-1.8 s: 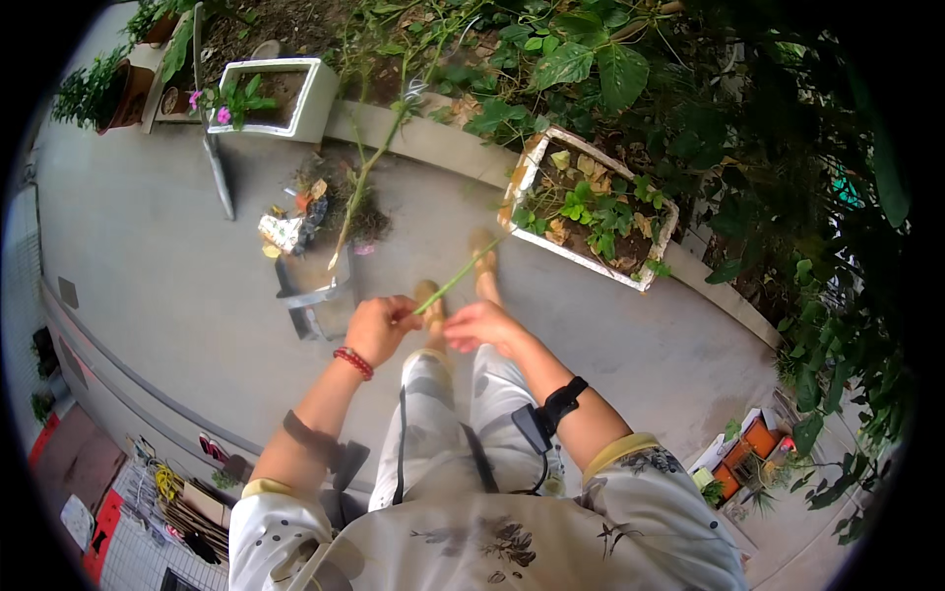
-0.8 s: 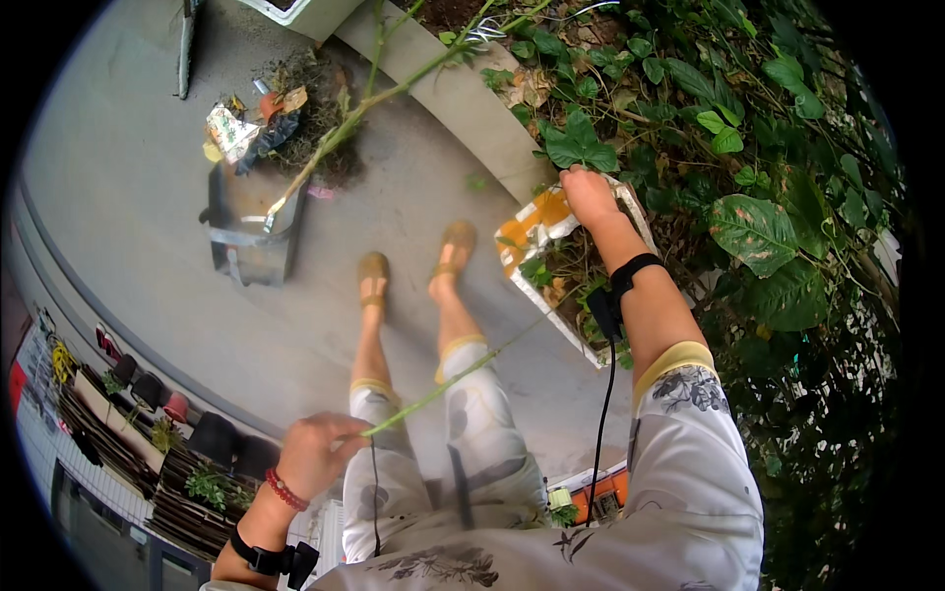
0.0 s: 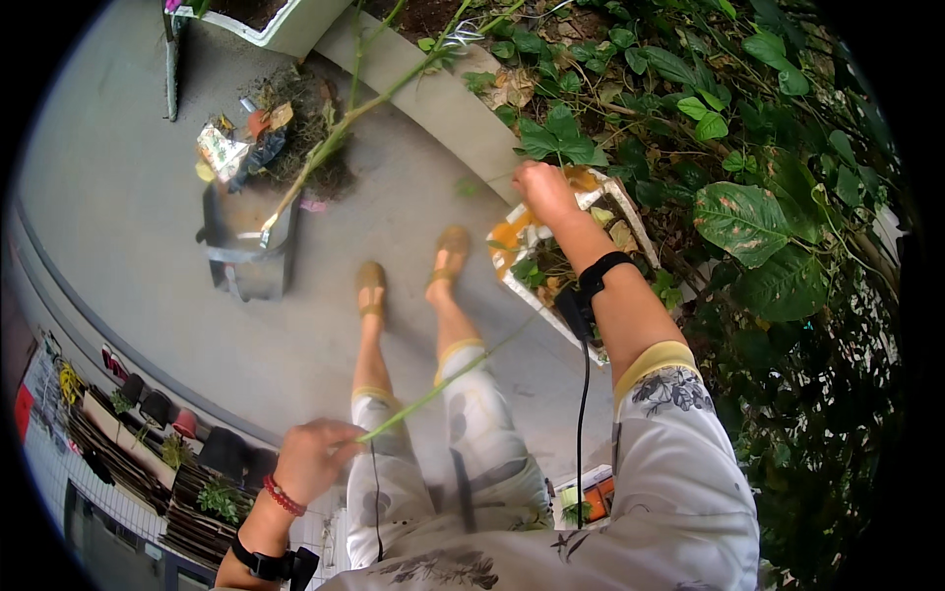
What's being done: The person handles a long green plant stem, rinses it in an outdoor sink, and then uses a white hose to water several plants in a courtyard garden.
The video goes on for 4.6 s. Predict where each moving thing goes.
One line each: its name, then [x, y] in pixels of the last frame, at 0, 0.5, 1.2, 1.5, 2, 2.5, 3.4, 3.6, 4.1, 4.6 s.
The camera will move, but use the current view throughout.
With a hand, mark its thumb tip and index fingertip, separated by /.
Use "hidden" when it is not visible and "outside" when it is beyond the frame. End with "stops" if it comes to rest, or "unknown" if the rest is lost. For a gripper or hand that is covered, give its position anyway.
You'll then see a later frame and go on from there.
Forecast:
long green stem: [406, 412] [401, 411] [399, 411] [399, 411] [399, 407] [392, 410] [385, 409] [382, 409] [381, 404] [378, 381]
left hand: [360, 447]/[360, 437] [357, 445]/[355, 434] [352, 444]/[352, 434] [350, 444]/[350, 433] [349, 443]/[349, 434] [347, 439]/[349, 431] [345, 440]/[344, 428] [341, 438]/[342, 429] [345, 433]/[343, 426] [350, 398]/[349, 391]
right hand: [524, 181]/[524, 181] [540, 192]/[530, 182] [576, 173]/[574, 180] [575, 185]/[573, 188] [582, 161]/[578, 168] [572, 176]/[568, 178] [536, 310]/[530, 313] [520, 317]/[512, 314] [474, 337]/[468, 335] [521, 252]/[514, 248]

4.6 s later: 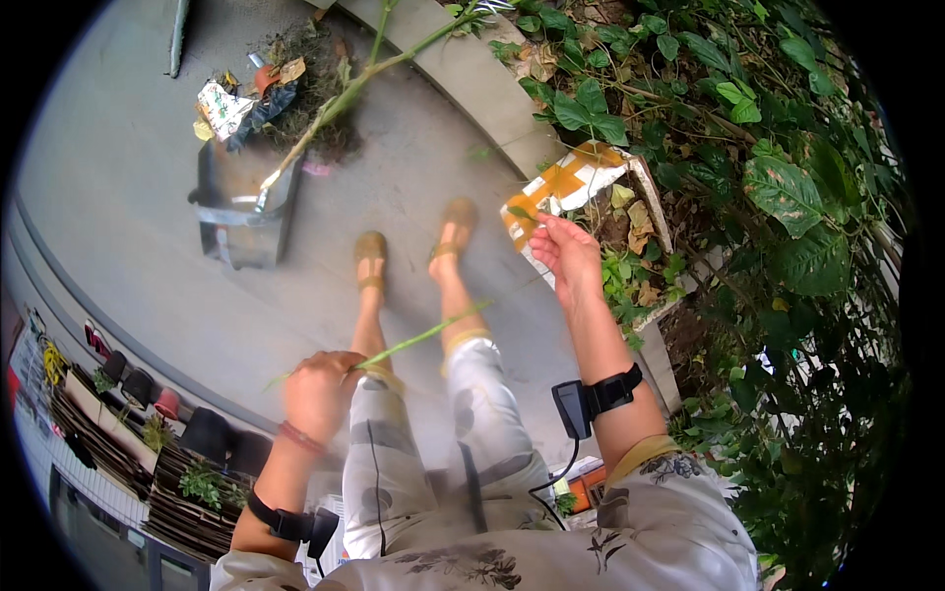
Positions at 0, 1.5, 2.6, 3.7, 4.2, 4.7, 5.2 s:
long green stem: [391, 352] [414, 318] [397, 325] [398, 342] [397, 356] [401, 368] [416, 366]
thin leafy vine: [585, 115] [503, 151] [494, 134] [569, 67] [605, 53] [631, 76] [645, 90]
left hand: [358, 371]/[358, 362] [380, 333]/[380, 321] [371, 338]/[373, 328] [370, 357]/[372, 348] [371, 371]/[373, 363] [374, 383]/[378, 374] [373, 386]/[374, 380]
right hand: [551, 221]/[542, 217] [506, 135]/[506, 136] [493, 139]/[507, 146] [575, 72]/[572, 91] [611, 59]/[602, 98] [660, 83]/[638, 74] [635, 100]/[638, 88]

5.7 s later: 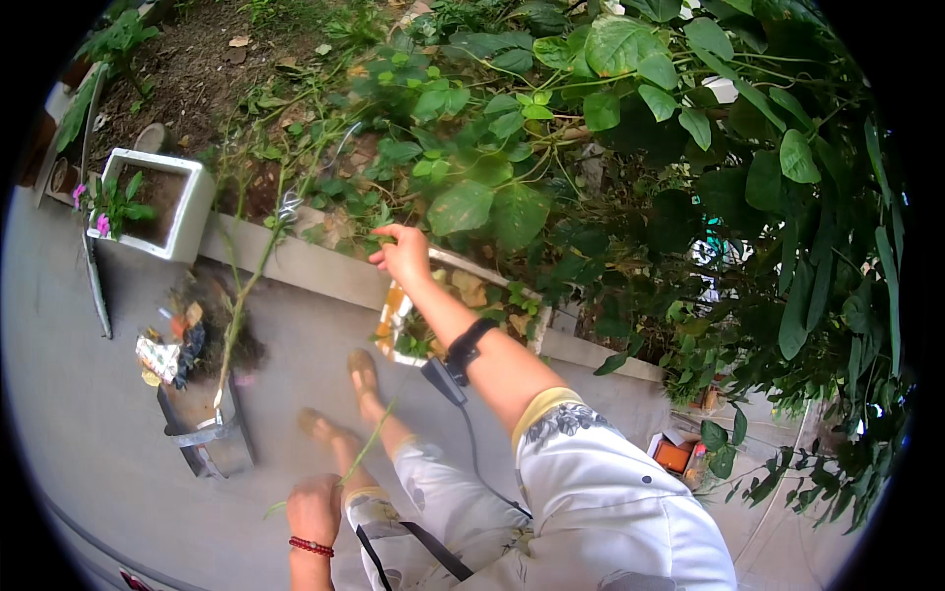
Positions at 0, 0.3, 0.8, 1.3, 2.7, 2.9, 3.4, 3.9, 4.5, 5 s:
long green stem: [351, 467] [359, 465] [351, 471] [350, 463] [349, 480] [350, 478] [337, 433] [315, 437] [330, 454] [335, 458]
thin leafy vine: [380, 233] [371, 246] [359, 225] [385, 250] stops
left hand: [337, 490]/[333, 485] [339, 496]/[335, 490] [329, 500]/[331, 491] [327, 497]/[326, 492] [331, 510]/[325, 504] [330, 511]/[327, 507] [328, 477]/[326, 473] [297, 483]/[295, 480] [312, 492]/[307, 488] [323, 496]/[314, 489]
right hand: [387, 247]/[375, 233] [377, 241]/[371, 243] [351, 284]/[360, 255] [417, 321]/[434, 301] [438, 328]/[430, 329] [433, 327]/[424, 328] [445, 272]/[429, 268] [359, 369]/[344, 374] [380, 374]/[366, 372] [382, 383]/[370, 379]

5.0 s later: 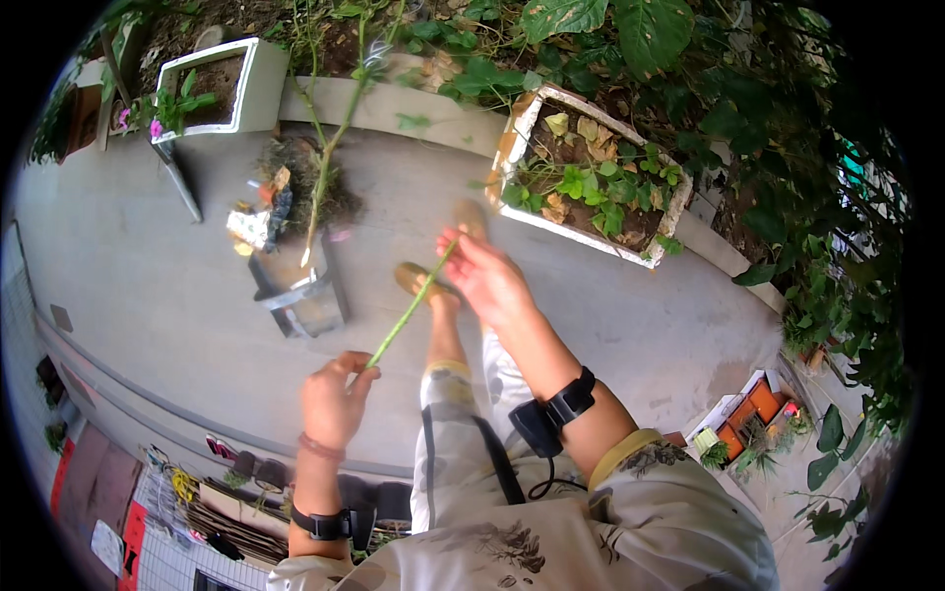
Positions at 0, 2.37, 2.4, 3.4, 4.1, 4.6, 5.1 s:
long green stem: [396, 328] [263, 530] [262, 531] [119, 458] [25, 339] hidden hidden
left hand: [374, 372]/[367, 363] [272, 541]/[270, 540] [272, 543]/[270, 542] [127, 473]/[124, 473] [28, 350]/[27, 351] unknown
right hand: [467, 240]/[454, 234] [365, 282]/[368, 296] [358, 295]/[359, 309] [60, 302]/[67, 299] [54, 228]/[58, 232] unknown

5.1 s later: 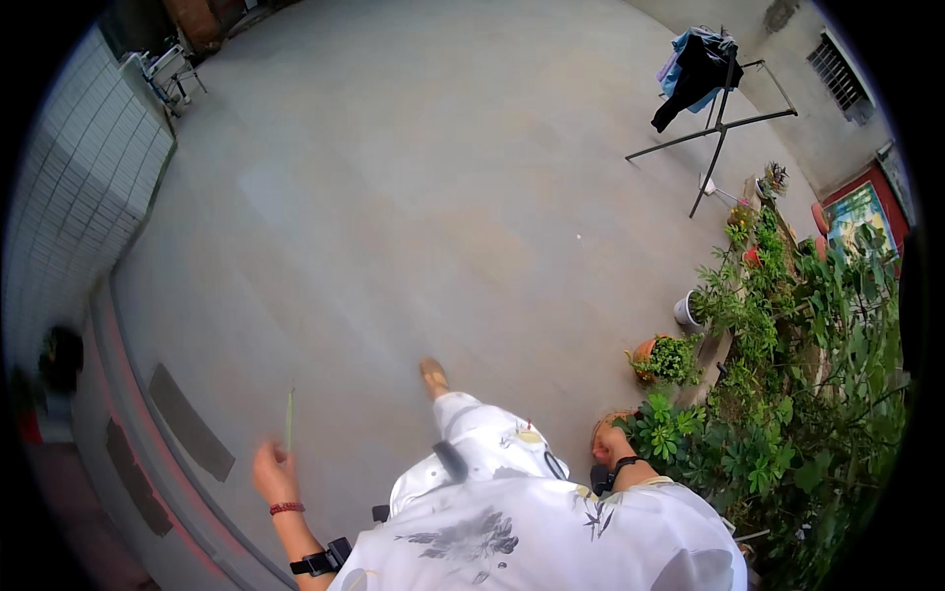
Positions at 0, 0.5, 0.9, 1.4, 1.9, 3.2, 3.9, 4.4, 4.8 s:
long green stem: [288, 428] [178, 307] [141, 188] [131, 144] [145, 90] [153, 56] [148, 68] stops
left hand: [290, 452]/[280, 443] [176, 324]/[169, 317] [139, 198]/[135, 194] [130, 150]/[127, 149] [144, 94]/[142, 93] [152, 53]/[152, 55] [147, 67]/[147, 69] stops
right hand: [595, 434]/[595, 437] [379, 170]/[381, 173] [365, 182]/[371, 188] [246, 65]/[247, 67] [272, 98]/[276, 100] [210, 25]/[211, 27] [142, 58]/[142, 56] stops

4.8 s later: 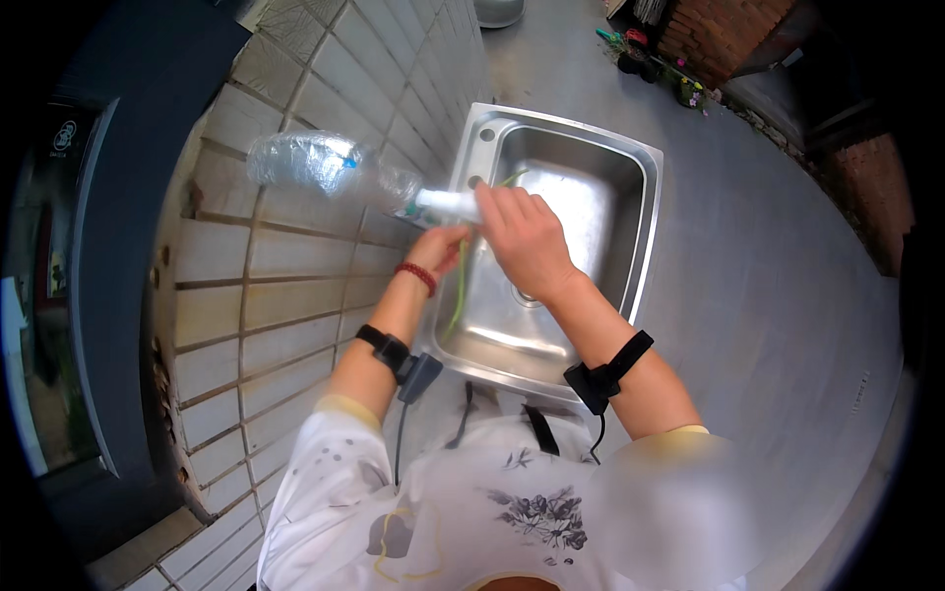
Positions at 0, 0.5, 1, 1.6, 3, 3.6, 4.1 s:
long green stem: [462, 259] [446, 257] [451, 256] [440, 263] [468, 255] [477, 279] [481, 241]
left hand: [463, 227]/[466, 231] [446, 236]/[451, 231] [452, 242]/[455, 240] [438, 267]/[437, 261] [470, 241]/[465, 238] [470, 225]/[474, 211] [461, 231]/[460, 237]
right hand: [491, 230]/[488, 191] [457, 210]/[446, 208] [462, 236]/[463, 240] [453, 239]/[456, 244] [480, 245]/[481, 246] [489, 232]/[485, 225] [492, 228]/[492, 219]

